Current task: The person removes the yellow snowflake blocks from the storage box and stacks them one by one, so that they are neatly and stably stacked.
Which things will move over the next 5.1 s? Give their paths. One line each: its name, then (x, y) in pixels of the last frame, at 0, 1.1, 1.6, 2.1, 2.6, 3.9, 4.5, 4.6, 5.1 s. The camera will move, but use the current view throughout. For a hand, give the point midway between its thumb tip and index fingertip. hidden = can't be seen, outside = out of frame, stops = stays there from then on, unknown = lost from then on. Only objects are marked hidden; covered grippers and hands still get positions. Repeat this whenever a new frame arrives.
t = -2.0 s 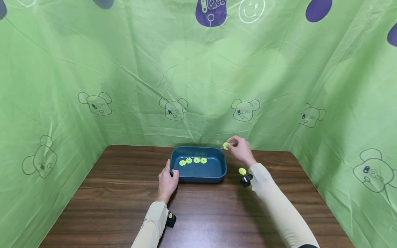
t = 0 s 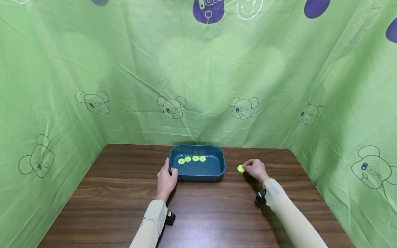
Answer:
right hand: (244, 168) (241, 170) (241, 170) (234, 151) (209, 147) (204, 161) (202, 161) (202, 161) (209, 154)

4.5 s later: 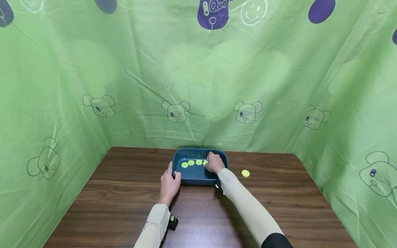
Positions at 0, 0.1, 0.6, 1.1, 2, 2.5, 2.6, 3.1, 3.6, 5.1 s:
yellow snowflake block: (205, 163) (205, 163) (212, 158) (235, 156) (246, 171) (245, 173) (246, 171) (245, 171) (245, 171) hidden
right hand: (206, 165) (206, 165) (212, 158) (237, 156) (248, 170) (248, 172) (247, 173) (246, 175) (246, 176) (218, 152)

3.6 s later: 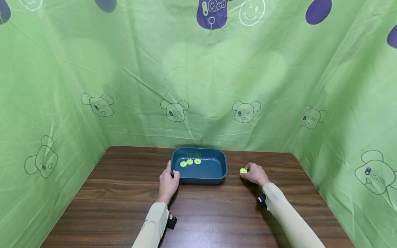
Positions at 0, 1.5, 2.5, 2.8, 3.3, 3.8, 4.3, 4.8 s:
yellow snowflake block: (198, 161) (198, 161) (197, 161) (197, 162) (197, 162) (199, 163) (204, 158) (230, 157)
right hand: (244, 175) (217, 151) (195, 163) (197, 165) (198, 166) (200, 164) (206, 158) (232, 155)

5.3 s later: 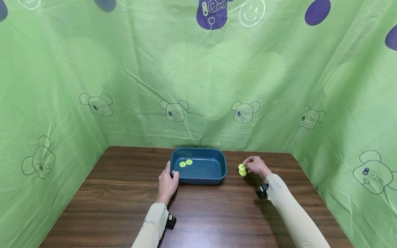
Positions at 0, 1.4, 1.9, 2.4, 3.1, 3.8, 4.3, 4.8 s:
right hand: (244, 166) (239, 174) (240, 174) (239, 170) (211, 153) (186, 162) (189, 166) (189, 164)

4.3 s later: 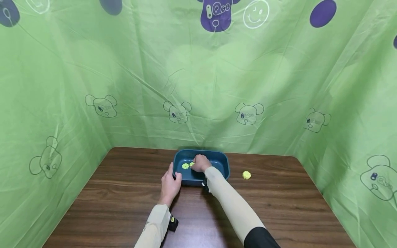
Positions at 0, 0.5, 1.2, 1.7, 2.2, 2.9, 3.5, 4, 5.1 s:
yellow snowflake block: (192, 164) (193, 164) (199, 157) (230, 155) (247, 168) (247, 174) stops
right hand: (192, 168) (192, 166) (199, 157) (230, 154) (248, 167) (249, 172) (247, 177) (246, 177) (194, 160)

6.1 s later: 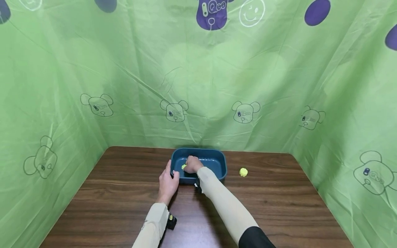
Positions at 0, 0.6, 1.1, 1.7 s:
yellow snowflake block: (184, 167) (186, 167) (215, 151) (244, 163)
right hand: (185, 169) (186, 166) (215, 150) (244, 162)

